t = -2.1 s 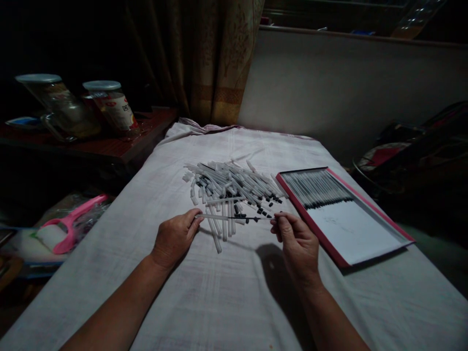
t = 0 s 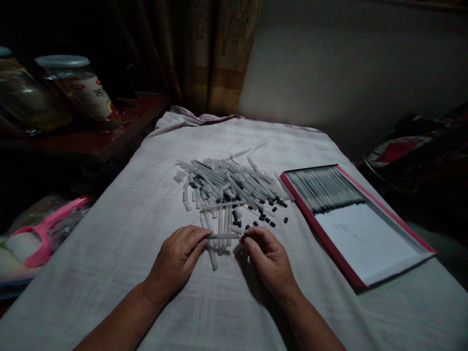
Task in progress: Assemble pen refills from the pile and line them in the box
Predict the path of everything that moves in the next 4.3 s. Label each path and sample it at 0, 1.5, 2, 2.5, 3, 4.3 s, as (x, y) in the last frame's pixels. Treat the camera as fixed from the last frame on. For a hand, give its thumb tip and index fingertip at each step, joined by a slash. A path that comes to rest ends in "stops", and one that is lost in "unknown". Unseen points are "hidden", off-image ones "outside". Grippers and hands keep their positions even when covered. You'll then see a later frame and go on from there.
left hand: (206, 241)/(213, 234) (210, 245)/(216, 239) (211, 245)/(217, 240) (210, 244)/(216, 240) (210, 243)/(216, 240) (215, 248)/(221, 240)
right hand: (245, 238)/(244, 235) (246, 242)/(244, 254) (246, 242)/(244, 253) (245, 247)/(241, 240) (247, 243)/(243, 246) (248, 241)/(246, 254)

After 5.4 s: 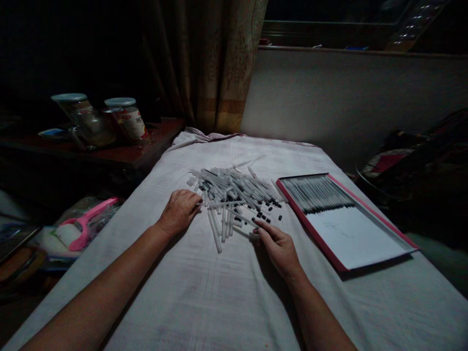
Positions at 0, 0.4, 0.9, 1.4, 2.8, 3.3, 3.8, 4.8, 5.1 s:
translucent pen barrel: (247, 221) (238, 222) (238, 226) (235, 228) (311, 196) hidden hidden hidden hidden
clear pen cap: (199, 203) (214, 210) (214, 214) (221, 221) hidden hidden hidden hidden hidden
left hand: (201, 207)/(203, 205) (216, 211)/(212, 210) (215, 211)/(212, 213) (226, 219)/(224, 219) (217, 209)/(218, 223) (217, 209)/(218, 223) (217, 210)/(219, 223) (216, 223)/(218, 217) (214, 220)/(220, 213)
right hand: (256, 228)/(252, 222) (253, 231)/(249, 227) (252, 232)/(247, 229) (249, 234)/(242, 234) (313, 194)/(312, 194) (301, 185)/(298, 183) (252, 202)/(252, 202) (255, 211)/(253, 212) (262, 207)/(261, 207)

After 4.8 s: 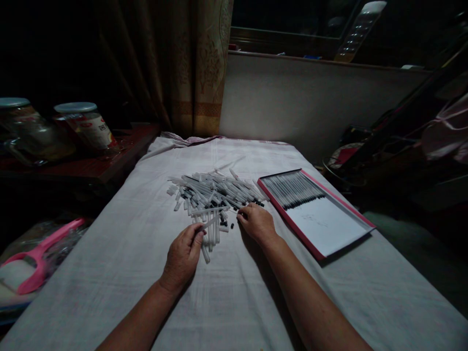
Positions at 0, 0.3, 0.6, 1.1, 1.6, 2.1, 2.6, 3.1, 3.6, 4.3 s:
black ink refill: hidden (235, 201) (241, 200) (237, 203) (223, 210) hidden hidden hidden hidden hidden
left hand: (201, 233)/(204, 226) (199, 230)/(205, 221) (196, 229)/(201, 221) (194, 228)/(199, 221) (198, 229)/(204, 222) (198, 229)/(203, 222) (198, 230)/(204, 221) (190, 226)/(196, 218) stops
right hand: (240, 214)/(239, 215) (247, 209)/(246, 209) (260, 194)/(256, 196) (257, 192)/(255, 194) (228, 211)/(222, 210) (225, 219)/(225, 223) (222, 218)/(223, 219) (221, 212)/(218, 209) (216, 214)/(217, 213) (217, 214)/(216, 212)

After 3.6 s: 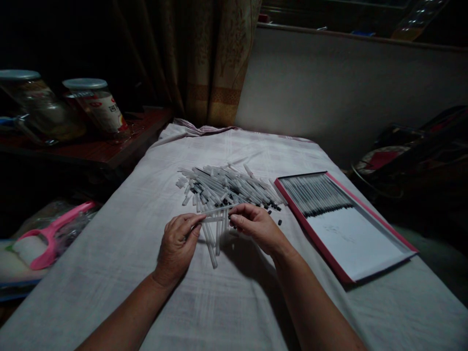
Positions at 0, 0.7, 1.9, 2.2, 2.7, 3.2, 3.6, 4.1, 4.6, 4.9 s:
translucent pen barrel: (214, 218) (216, 218) (216, 222) (220, 230) (228, 233) (232, 242) stops
small black end plug: (230, 216) (231, 216) (228, 220) hidden hidden hidden (243, 240) hidden hidden hidden
left hand: (198, 225)/(206, 216) (198, 226)/(206, 217) (203, 227)/(211, 218) (205, 233)/(217, 225) (210, 237)/(223, 229) (215, 243)/(227, 237) stops
right hand: (229, 218)/(230, 216) (230, 218)/(229, 214) (228, 223)/(223, 219) (232, 224)/(242, 245) (241, 236)/(242, 250) (244, 244)/(243, 255) (247, 246)/(242, 242) (247, 245)/(243, 248) (247, 244)/(246, 258) (247, 244)/(244, 251)

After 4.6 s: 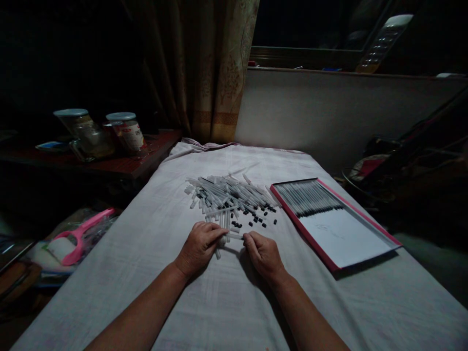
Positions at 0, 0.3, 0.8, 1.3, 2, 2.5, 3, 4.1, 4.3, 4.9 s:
translucent pen barrel: (234, 235) (233, 233) (234, 236) (237, 234) (288, 207) (285, 210) (279, 213) (264, 219) (255, 226) (248, 229)
small black end plug: hidden hidden hidden hidden hidden hidden hidden (286, 221) (276, 226) (268, 228)
clear pen cap: hidden hidden hidden hidden hidden hidden (223, 197) (227, 218) (222, 227) (225, 231)
left hand: (219, 237)/(229, 232) (219, 236)/(228, 230) (221, 237)/(229, 232) (226, 236)/(233, 230) (258, 212)/(257, 214) (262, 211)/(262, 212) (223, 198)/(227, 197) (226, 219)/(229, 216) (221, 230)/(225, 226) (222, 235)/(227, 231)
right hand: (245, 235)/(245, 249) (245, 236)/(243, 243) (244, 235)/(246, 250) (247, 233)/(246, 247) (306, 214)/(301, 220) (305, 214)/(299, 220) (304, 214)/(297, 219) (291, 216)/(284, 220) (278, 221)/(271, 224) (269, 223)/(264, 227)

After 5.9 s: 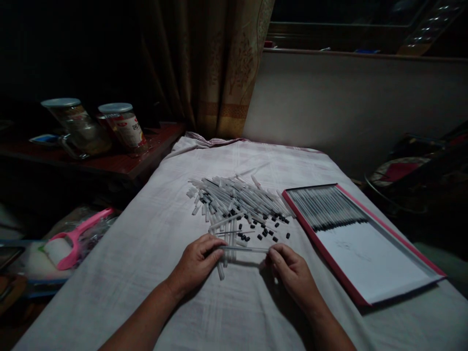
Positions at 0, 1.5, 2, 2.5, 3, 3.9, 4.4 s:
translucent pen barrel: (246, 249) (245, 250) (237, 257) (234, 252) (329, 204) hidden hidden
left hand: (223, 251)/(229, 248) (223, 252)/(228, 248) (225, 258)/(225, 257) (224, 253)/(225, 251) (220, 237)/(217, 222) (215, 233)/(212, 247) (213, 231)/(213, 241)
right hand: (268, 249)/(269, 261) (266, 253)/(263, 249) (255, 262)/(246, 258) (249, 259)/(241, 263) (336, 205)/(334, 208) (255, 242)/(250, 242) (249, 233)/(245, 229)

